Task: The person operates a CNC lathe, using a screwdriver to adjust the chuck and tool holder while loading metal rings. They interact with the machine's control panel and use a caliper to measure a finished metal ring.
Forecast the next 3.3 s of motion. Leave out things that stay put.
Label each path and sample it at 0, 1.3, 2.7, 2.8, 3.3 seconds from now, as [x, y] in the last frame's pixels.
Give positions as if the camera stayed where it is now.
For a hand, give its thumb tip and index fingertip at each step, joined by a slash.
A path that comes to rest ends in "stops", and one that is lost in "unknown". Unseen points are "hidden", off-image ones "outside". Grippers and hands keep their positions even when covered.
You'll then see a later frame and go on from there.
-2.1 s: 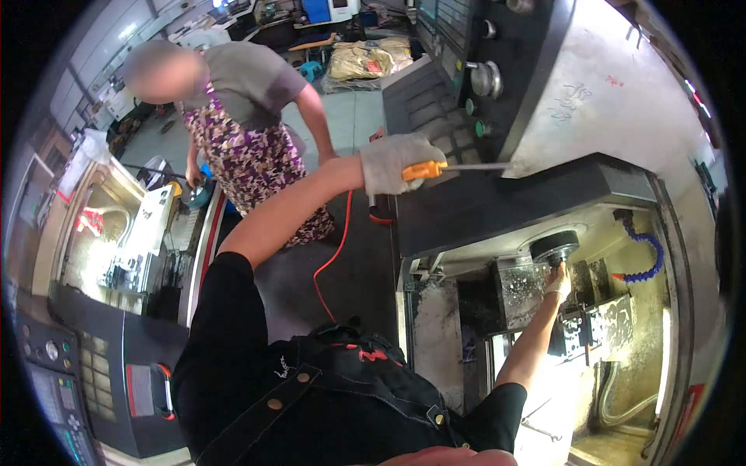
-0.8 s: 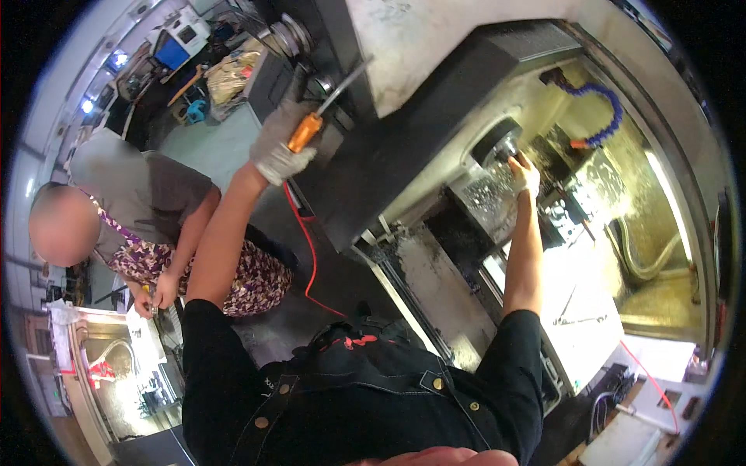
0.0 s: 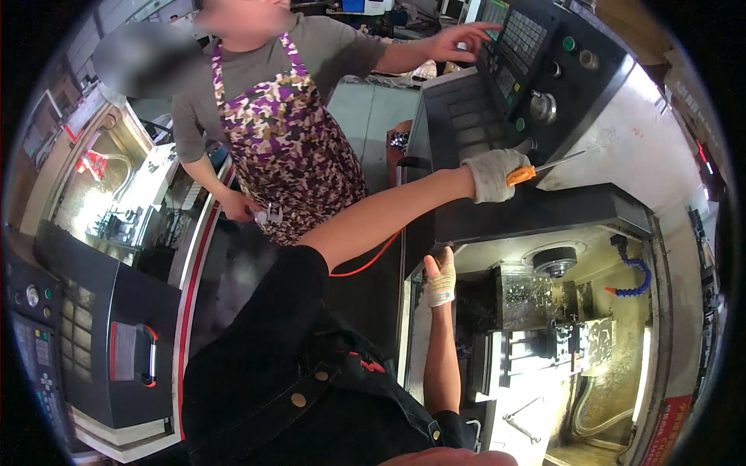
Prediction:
orange-handled air gun with long metal nozzle: [529, 172] [352, 304] [326, 303] stops
black sliding lathe door with grid window: [490, 175] [476, 209] [482, 257] [482, 258] [494, 269]
left hand: [513, 185]/[529, 170] [343, 315]/[362, 304] [322, 313]/[331, 302] stops
right hand: [427, 257]/[441, 244] [425, 340]/[440, 338] [430, 388]/[450, 382] [430, 390]/[450, 383] [426, 390]/[447, 390]

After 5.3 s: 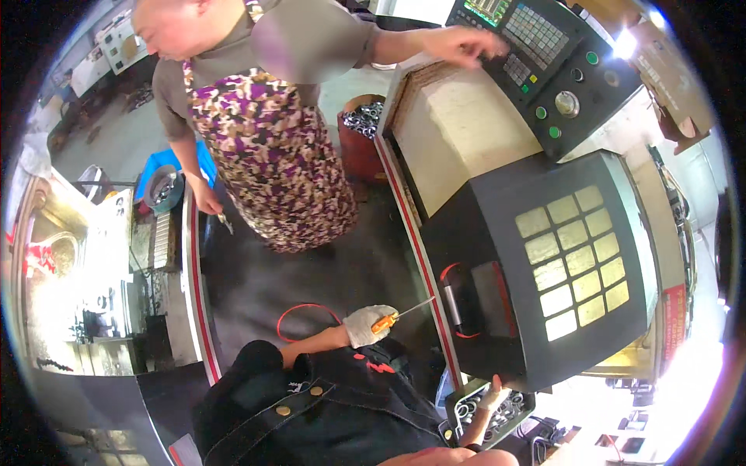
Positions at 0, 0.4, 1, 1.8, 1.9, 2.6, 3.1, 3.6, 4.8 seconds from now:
orange-handled air gun with long metal nozzle: [390, 319] [373, 308] [337, 289] [292, 356] [284, 360] [206, 358] [180, 348] [166, 342] [145, 362]
black sliding lathe door with grid window: [544, 274] [419, 388] stops
left hand: [389, 329]/[396, 317] [377, 322]/[380, 308] [340, 305]/[334, 293] [303, 361]/[289, 357] [294, 364]/[282, 361] [213, 355]/[204, 356] [185, 343]/[177, 344] [170, 338]/[165, 342] [148, 355]/[143, 362]
right hand: [500, 376]/[507, 371] [447, 355]/[444, 349] [318, 249]/[316, 261] [257, 335]/[268, 344] [249, 339]/[260, 348] [171, 303]/[170, 306] [124, 220]/[125, 213] [118, 287]/[115, 287] [103, 339]/[115, 348]

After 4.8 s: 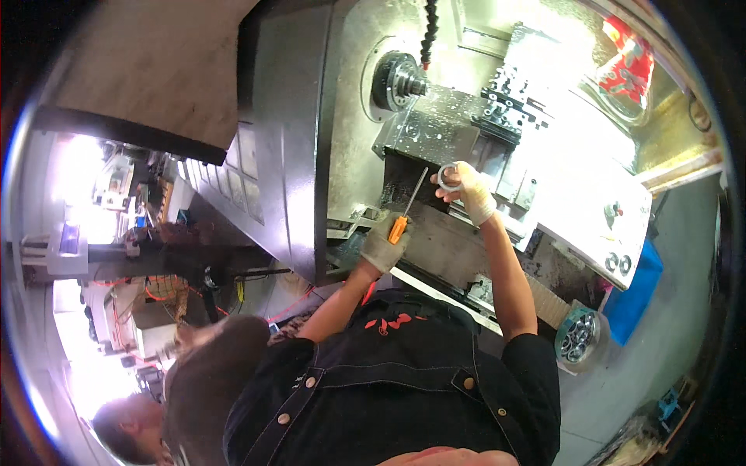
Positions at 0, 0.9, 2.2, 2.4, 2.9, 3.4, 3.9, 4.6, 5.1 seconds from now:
orange-handled air gun with long metal nozzle: [402, 221] [397, 176] [384, 246] [342, 294] [228, 277] [272, 287] [260, 282] [379, 235] [399, 209]
metal ring: [449, 177] [428, 177] [437, 91] [435, 90] [436, 90] [435, 86] [434, 90] stops
left hand: [407, 235]/[404, 218] [413, 193]/[409, 182] [394, 257]/[391, 243] [358, 297]/[360, 284] [250, 283]/[251, 263] [295, 295]/[293, 283] [280, 297]/[287, 277] [393, 250]/[394, 236] [410, 227]/[410, 208]
right hand: [460, 163]/[444, 171] [432, 158]/[425, 161] [427, 94]/[437, 80] [423, 97]/[435, 80] [427, 100]/[437, 78] [425, 97]/[434, 78] [423, 99]/[433, 78] [421, 99]/[430, 77] [417, 97]/[428, 76]

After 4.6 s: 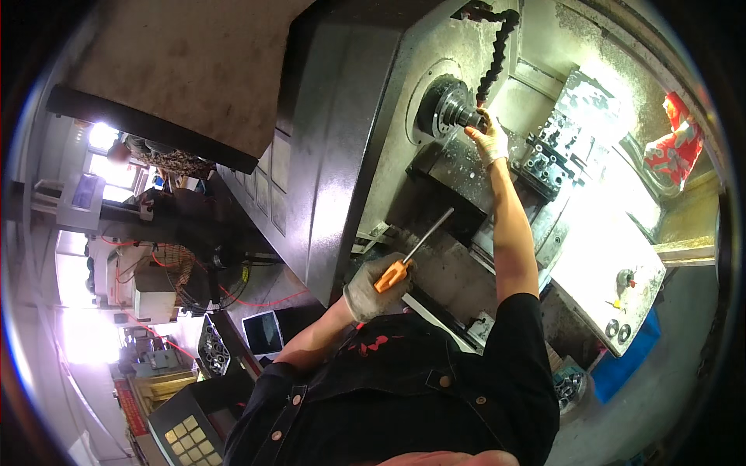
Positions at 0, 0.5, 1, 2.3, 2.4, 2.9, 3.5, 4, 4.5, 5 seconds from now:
orange-handled air gun with long metal nozzle: [399, 269] [424, 244] [425, 233] [446, 153] [449, 150] [448, 207] [248, 197] [261, 166] [259, 168] [249, 182]
metal ring: [478, 121] [475, 122] [493, 137] [477, 146] [478, 142] [482, 147] [492, 145] [492, 137] [492, 129] [492, 121]
left hand: [409, 287]/[414, 273] [430, 265]/[434, 246] [432, 255]/[434, 242] [445, 170]/[437, 164] [445, 166]/[437, 160] [454, 224]/[452, 212] [248, 213]/[244, 187] [262, 190]/[259, 161] [259, 178]/[255, 160] [250, 187]/[248, 164]
right hand: [466, 130]/[479, 109] [462, 127]/[477, 107] [488, 130]/[486, 130] [485, 138]/[484, 133] [488, 130]/[482, 134] [486, 134]/[491, 129] [497, 128]/[495, 129] [490, 114]/[482, 110] [489, 121]/[496, 111] [483, 118]/[495, 110]

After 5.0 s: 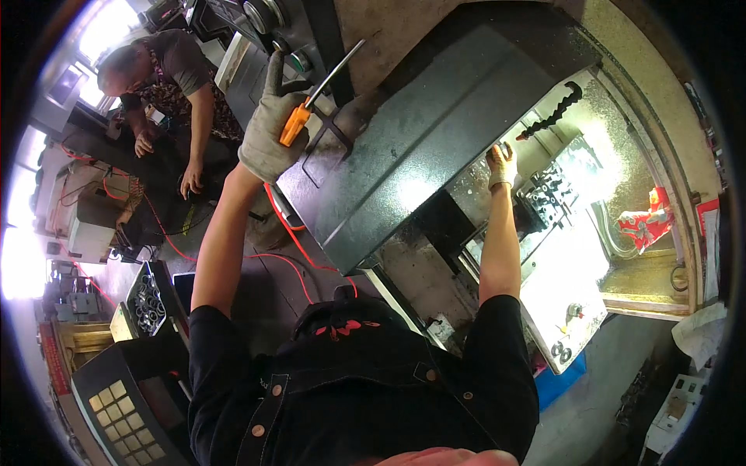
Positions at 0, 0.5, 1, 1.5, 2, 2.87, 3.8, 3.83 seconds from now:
orange-handled air gun with long metal nozzle: [301, 116] [288, 116] [293, 117] [290, 122] [328, 110] [320, 115] [275, 115] [276, 116]
left hand: [298, 123]/[312, 97] [289, 124]/[305, 97] [292, 124]/[307, 96] [292, 130]/[305, 102] [319, 136]/[320, 102] [321, 134]/[325, 108] [273, 127]/[286, 70] [273, 126]/[286, 69]

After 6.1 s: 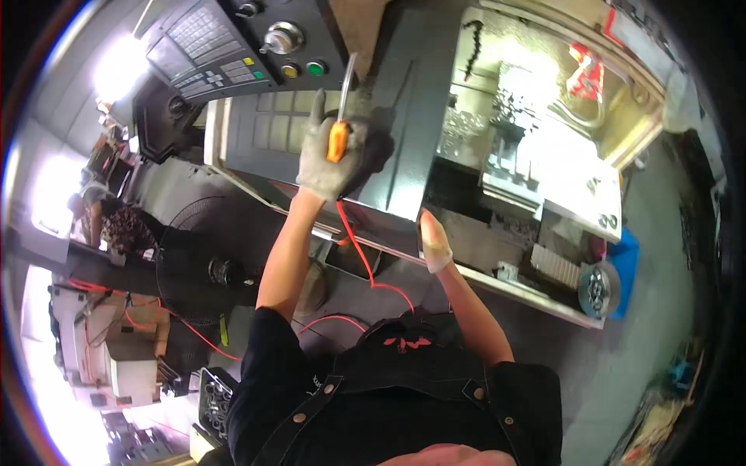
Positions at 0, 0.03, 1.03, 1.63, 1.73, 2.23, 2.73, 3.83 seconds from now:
orange-handled air gun with long metal nozzle: [339, 132] [333, 143] [451, 329] [496, 323] [487, 321] [441, 367] [375, 414] [331, 459]
gray sliding lathe door with grid window: [332, 134] [328, 133] [452, 163] [465, 156] [472, 158] [493, 192] [493, 192] hidden
left hand: [352, 143]/[347, 130] [349, 158]/[340, 138] [453, 341]/[456, 327] [489, 335]/[501, 319] [480, 332]/[492, 317] [426, 368]/[441, 365] [369, 409]/[381, 411] [327, 452]/[328, 461]
right hand: [425, 216]/[412, 214] [423, 216]/[410, 214] [528, 251]/[514, 244] [555, 261]/[549, 255] [559, 265]/[555, 254] [492, 393]/[491, 379] outside/[379, 465] outside

